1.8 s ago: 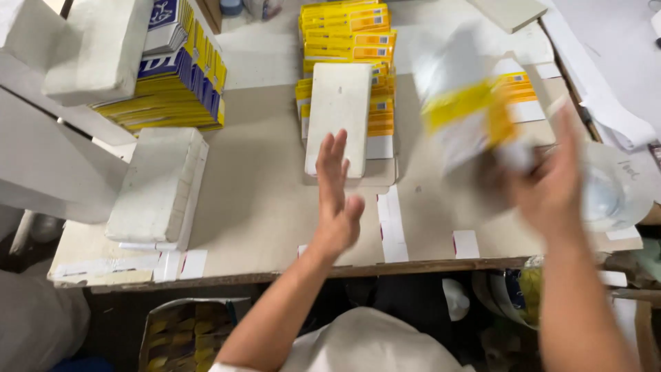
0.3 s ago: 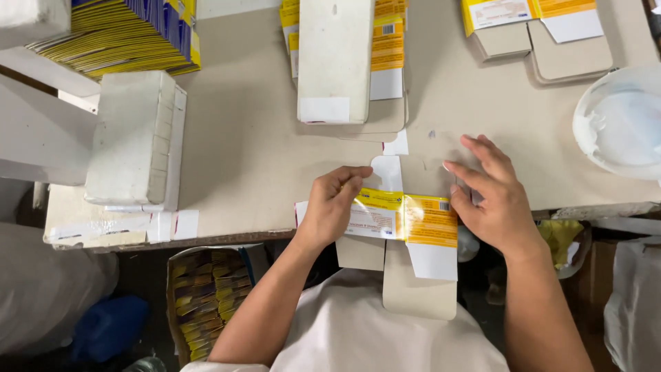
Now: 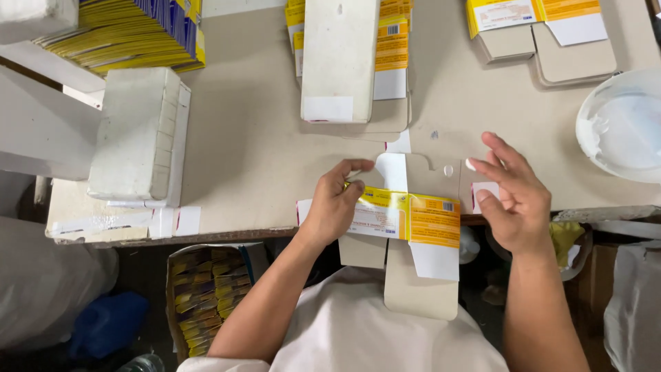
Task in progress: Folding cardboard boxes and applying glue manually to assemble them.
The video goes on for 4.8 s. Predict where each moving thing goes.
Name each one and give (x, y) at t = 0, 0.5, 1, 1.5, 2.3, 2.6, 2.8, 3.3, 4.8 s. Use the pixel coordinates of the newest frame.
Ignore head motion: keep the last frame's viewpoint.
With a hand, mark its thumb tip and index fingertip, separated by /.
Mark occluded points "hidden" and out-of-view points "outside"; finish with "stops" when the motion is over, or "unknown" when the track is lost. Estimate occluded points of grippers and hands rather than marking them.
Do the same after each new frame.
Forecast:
white rectangular weight block: (339, 57) (339, 57) (339, 57) (339, 57) (339, 57) (325, 35) (349, 30) (338, 44) (337, 72)
yellow and orange carton: (405, 219) (399, 213) (421, 244) (417, 230) (441, 146) (421, 40) (402, 31) (387, 60) (387, 60)
yellow and orange carton: (537, 16) (537, 16) (537, 16) (537, 16) (537, 16) (537, 16) (537, 16) (551, 2) (471, 252)
left hand: (360, 184)/(372, 166) (362, 185)/(366, 148) (373, 217)/(403, 160) (370, 177)/(379, 167) (379, 101)/(303, 44) (364, 77)/(289, 12) (383, 83)/(325, 10) (380, 74)/(321, 25) (348, 184)/(376, 179)
right hand: (479, 189)/(477, 161) (408, 204)/(392, 182) (483, 224)/(506, 175) (474, 223)/(538, 189) (490, 121)/(546, 67) (452, 16)/outside (399, 26)/outside (588, 25)/outside (477, 215)/(468, 172)

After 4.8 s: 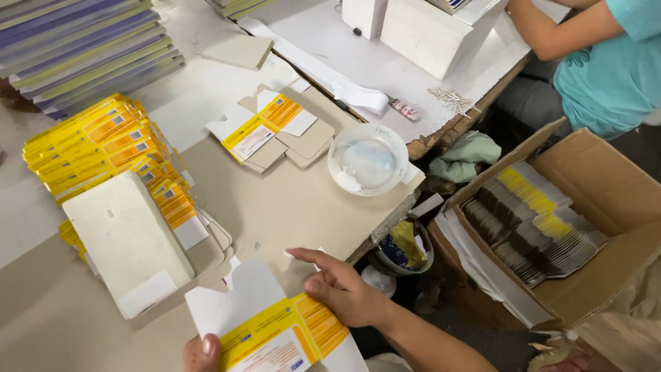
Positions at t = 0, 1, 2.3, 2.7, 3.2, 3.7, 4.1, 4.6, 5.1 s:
yellow and orange carton: (291, 333) (275, 317) (240, 342) (252, 336) (257, 332) (252, 352) (239, 357) (242, 332) (198, 223)
left hand: (209, 336)/(239, 307) (225, 315)/(233, 299) (241, 316)/(224, 282) (224, 328)/(215, 301) (229, 330)/(216, 303) (237, 345)/(254, 331) (213, 325)/(218, 308) (221, 316)/(235, 306) (180, 256)/(80, 260)
right hand: (308, 286)/(290, 256) (351, 203)/(345, 183) (276, 302)/(248, 293) (307, 271)/(288, 257) (299, 266)/(295, 230) (299, 292)/(297, 251) (301, 311)/(312, 263) (306, 277)/(318, 213) (255, 176)/(252, 135)

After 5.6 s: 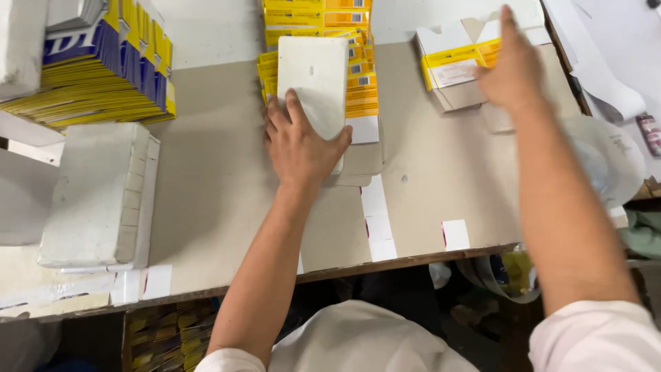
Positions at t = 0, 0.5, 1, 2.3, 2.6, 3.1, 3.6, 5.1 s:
white rectangular weight block: (312, 101) (300, 104) (312, 125) (312, 125) (312, 125) (312, 125) (312, 125) (301, 111)
yellow and orange carton: (479, 62) (511, 9) (378, 284) (396, 248) (392, 251) (381, 249) (396, 286) (397, 118)
left hand: (346, 134)/(286, 91) (334, 118)/(271, 82) (323, 214)/(348, 229) (343, 223)/(341, 184) (346, 225)/(341, 182) (328, 221)/(328, 193) (341, 259)/(360, 205) (335, 138)/(271, 84)
right hand: (474, 76)/(510, 5) (518, 54)/outside (460, 252)/(448, 175) (413, 238)/(405, 208) (402, 243)/(388, 225) (423, 226)/(412, 206) (431, 255)/(436, 224) (446, 110)/(485, 63)

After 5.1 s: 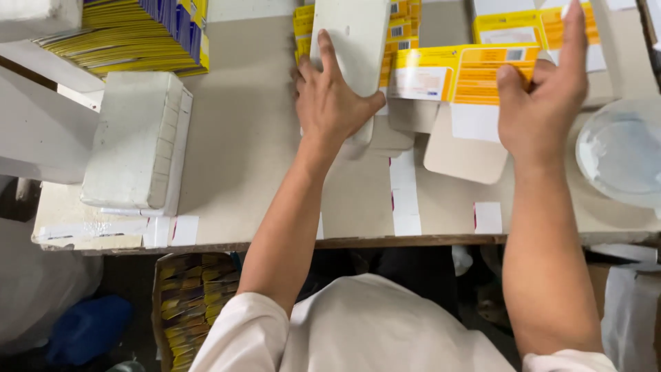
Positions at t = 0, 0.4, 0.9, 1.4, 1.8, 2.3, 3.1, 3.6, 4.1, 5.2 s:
white rectangular weight block: (346, 64) (366, 57) (356, 58) (363, 73) stops
yellow and orange carton: (454, 79) (416, 68) stops
yellow and orange carton: (537, 28) (537, 28) outside (457, 217) (444, 267) (424, 222) (424, 232) (425, 232) (433, 233) (446, 245)
left hand: (379, 100)/(318, 32) (402, 99)/(345, 28) (396, 89)/(336, 32) (384, 198)/(399, 153) (349, 217)/(388, 223) (371, 200)/(365, 156) (372, 192)/(384, 177) (377, 192)/(390, 178) (384, 202)/(392, 164) (391, 214)/(411, 187)
right hand: (513, 78)/(577, 21) (486, 54)/outside (603, 50)/outside (489, 258)/(545, 204) (471, 246)/(469, 193) (575, 178)/(623, 138) (559, 209)/(562, 180) (492, 219)/(488, 194) (445, 220)/(440, 195) (482, 274)/(588, 234)

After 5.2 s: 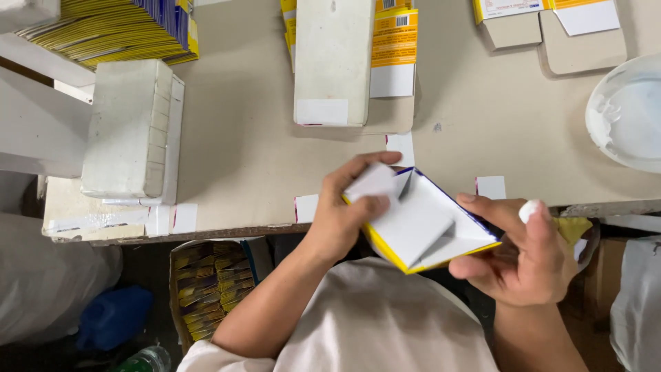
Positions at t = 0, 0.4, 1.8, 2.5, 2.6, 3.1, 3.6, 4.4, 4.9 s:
yellow and orange carton: (426, 222) (444, 198) (388, 50) stops
yellow and orange carton: (543, 10) (543, 10) outside (419, 213) (420, 230) (397, 208) (400, 210) (427, 226) (426, 231)
left hand: (375, 195)/(395, 167) (385, 174)/(399, 180) (376, 77)/(311, 26) (374, 186)/(379, 207) (380, 191)/(383, 225) (358, 181)/(357, 154) (354, 177)/(371, 164) (375, 184)/(366, 139) (379, 213)/(395, 196)
right hand: (466, 250)/(567, 202) (506, 198)/(575, 137) (592, 10)/outside (471, 248)/(495, 176) (501, 264)/(519, 163) (450, 190)/(463, 154) (458, 195)/(452, 171) (480, 190)/(554, 140) (493, 201)/(516, 167)

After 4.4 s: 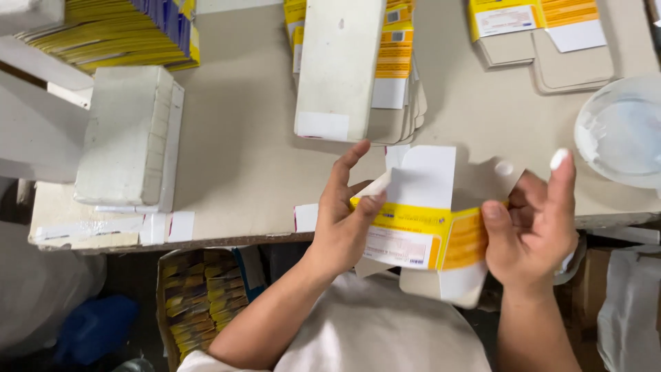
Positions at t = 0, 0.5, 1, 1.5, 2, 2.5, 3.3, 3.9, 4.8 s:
white rectangular weight block: (339, 64) (339, 64) (339, 64) (339, 64) (335, 52) (341, 47) (345, 67) stops
yellow and orange carton: (439, 236) (436, 240) (436, 229) (455, 148) (383, 76) (393, 57) stops
yellow and orange carton: (539, 19) (539, 19) (539, 19) (539, 19) (539, 19) (550, 0) (441, 188) (432, 219) (429, 218)
left hand: (383, 194)/(371, 149) (387, 224)/(402, 206) (382, 205)/(411, 182) (378, 129)/(322, 74) (367, 101)/(301, 35) (370, 104)/(306, 42) (355, 165)/(374, 177) (353, 188)/(351, 158) (364, 185)/(375, 170)
right hand: (489, 199)/(559, 149) (500, 209)/(520, 175) (478, 247)/(547, 196) (511, 126)/(576, 70) (402, 31)/outside (554, 51)/outside (457, 220)/(493, 160) (551, 158)/(594, 117) (507, 188)/(498, 162)

